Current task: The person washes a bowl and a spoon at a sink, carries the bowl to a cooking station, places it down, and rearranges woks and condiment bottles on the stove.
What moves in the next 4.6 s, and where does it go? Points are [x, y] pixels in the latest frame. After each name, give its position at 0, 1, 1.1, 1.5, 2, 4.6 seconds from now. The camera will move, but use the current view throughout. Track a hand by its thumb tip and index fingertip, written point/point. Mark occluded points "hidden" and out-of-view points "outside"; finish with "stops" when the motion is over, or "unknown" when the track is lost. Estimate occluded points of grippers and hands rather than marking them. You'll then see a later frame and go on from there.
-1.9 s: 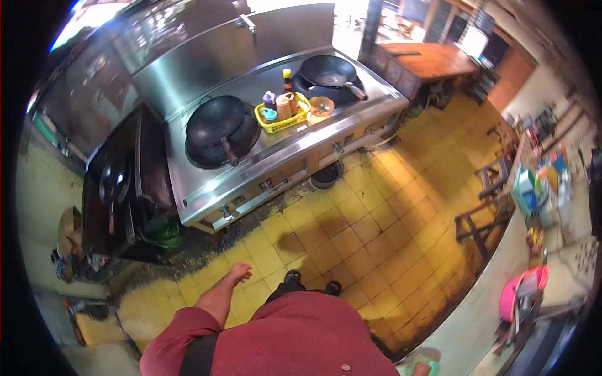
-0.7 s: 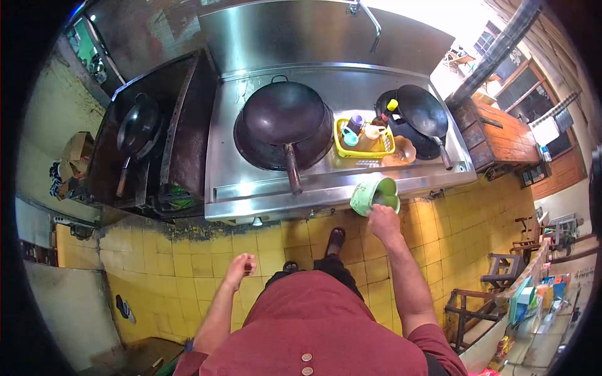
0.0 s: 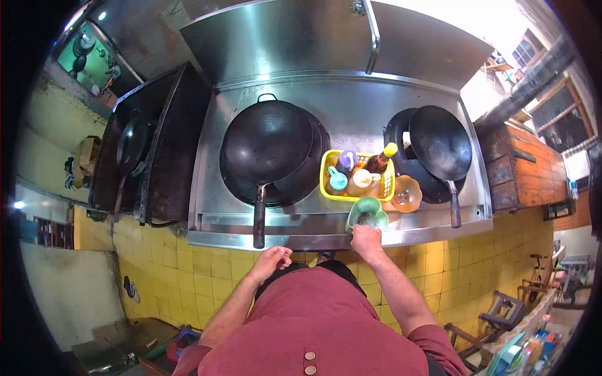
left hand: [282, 247]/[290, 252] [295, 229]/[302, 235] [295, 230]/[302, 235] [289, 250]/[293, 255] [290, 280]/[288, 284] unknown
right hand: [358, 234]/[358, 233] [374, 243]/[375, 240] [384, 251]/[382, 249] [400, 246]/[391, 244] [384, 243]/[386, 239] unknown

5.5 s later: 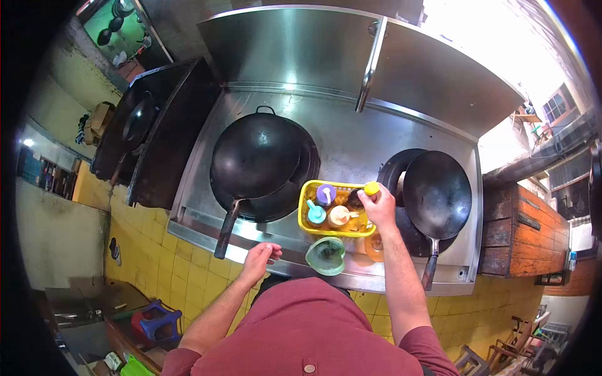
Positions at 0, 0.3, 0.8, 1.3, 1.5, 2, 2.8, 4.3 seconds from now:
left hand: [269, 244]/[279, 247] [261, 253]/[270, 257] [258, 255]/[266, 257] [260, 258]/[268, 261] [260, 258]/[267, 261] [259, 261]/[266, 264] [247, 274]/[251, 277] [256, 272]/[259, 276]
right hand: [361, 191]/[369, 187] [372, 196]/[378, 192] [363, 200]/[369, 196] [362, 200]/[367, 195] [361, 201]/[367, 195] [363, 203]/[370, 193] [363, 282]/[367, 281] [347, 286]/[349, 284]

